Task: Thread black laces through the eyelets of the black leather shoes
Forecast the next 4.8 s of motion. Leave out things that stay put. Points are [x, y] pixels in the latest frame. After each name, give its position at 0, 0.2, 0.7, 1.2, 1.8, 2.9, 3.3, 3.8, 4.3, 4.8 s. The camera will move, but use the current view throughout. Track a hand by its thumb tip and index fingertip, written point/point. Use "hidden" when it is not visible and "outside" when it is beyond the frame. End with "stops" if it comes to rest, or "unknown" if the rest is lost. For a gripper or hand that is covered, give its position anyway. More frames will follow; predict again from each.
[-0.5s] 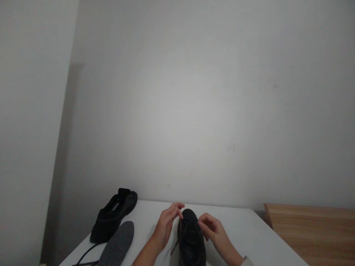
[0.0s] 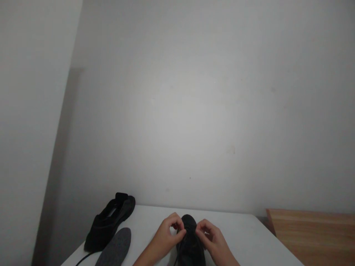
black shoelace: [190, 233] [189, 230] [189, 228] [190, 232] [190, 232] [192, 227] [193, 228] [191, 228] [191, 228] [194, 225]
left hand: [186, 230]/[183, 232] [184, 223]/[182, 226] [177, 212]/[176, 216] [185, 228]/[180, 228] [183, 223]/[180, 226] [178, 218]/[176, 221] [173, 216]/[174, 232] [166, 210]/[164, 229] [183, 226]/[180, 228] [181, 222]/[179, 222]
right hand: [195, 230]/[196, 234] [197, 225]/[197, 230] [210, 216]/[207, 223] [197, 230]/[197, 230] [199, 225]/[201, 230] [211, 215]/[209, 218] [208, 220]/[203, 223] [199, 229]/[199, 234] [200, 227]/[202, 229] [207, 223]/[206, 216]

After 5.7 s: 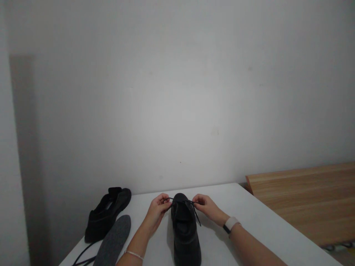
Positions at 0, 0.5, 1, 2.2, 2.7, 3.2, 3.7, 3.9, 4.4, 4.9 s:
black shoelace: [184, 201] [186, 198] [185, 197] [183, 201] [183, 196] [182, 193] [185, 197] [185, 200] [172, 186] [159, 189]
left hand: [173, 204]/[169, 199] [175, 202]/[171, 206] [162, 190]/[162, 197] [176, 202]/[175, 203] [172, 196]/[172, 199] [168, 198]/[168, 199] [165, 195]/[162, 202] [174, 203]/[170, 210] [148, 184]/[147, 189] [159, 177]/[162, 178]
right hand: [192, 205]/[194, 204] [202, 189]/[200, 191] [207, 187]/[208, 190] [188, 201]/[188, 203] [191, 198]/[193, 197] [203, 188]/[202, 189] [199, 191]/[198, 198] [192, 205]/[195, 206] [198, 186]/[198, 193] [155, 174]/[153, 176]

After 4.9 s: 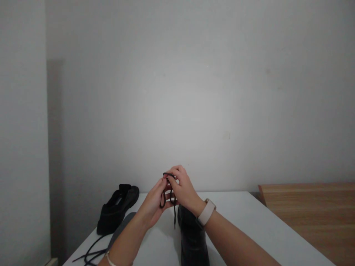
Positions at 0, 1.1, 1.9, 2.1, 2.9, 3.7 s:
black leather shoe: [193, 238] [193, 235] [192, 228] [192, 228] [194, 237] [192, 236]
black shoelace: [169, 191] hidden [128, 247] stops
left hand: [170, 178]/[173, 180] [175, 216]/[175, 206] [185, 202]/[187, 203] [186, 201]/[186, 204] stops
right hand: [167, 175]/[164, 177] [192, 222]/[187, 206] [192, 196]/[192, 193] [191, 197]/[189, 194] [198, 231]/[195, 232] [195, 208]/[186, 207]

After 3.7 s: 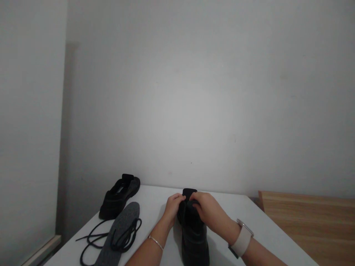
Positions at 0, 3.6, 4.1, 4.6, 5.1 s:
black leather shoe: [194, 231] [145, 199] stops
left hand: [187, 197]/[185, 201] [187, 204]/[189, 203] [189, 221]/[196, 209] [190, 221]/[194, 212] [190, 221]/[194, 213]
right hand: [198, 205]/[189, 203] [176, 198]/[173, 191] [190, 217]/[183, 218] stops

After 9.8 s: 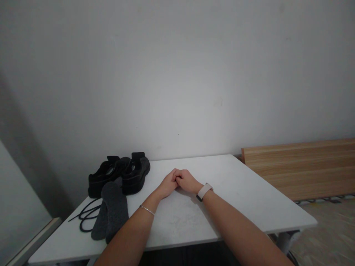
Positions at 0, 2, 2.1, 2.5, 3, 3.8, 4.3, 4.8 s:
black leather shoe: [136, 174] [136, 174] [134, 172] [141, 168] [186, 174] [187, 192] [189, 183] hidden
gray insole: [116, 209] [116, 209] [116, 209] [116, 209] [116, 209] [116, 209] [117, 204] [151, 163]
right hand: [178, 180]/[171, 183] [141, 170]/[138, 164] [117, 187]/[125, 175] [132, 173]/[135, 171] [178, 181]/[182, 184] [159, 190]/[156, 186] [106, 211]/[124, 186] [145, 156]/[143, 156]

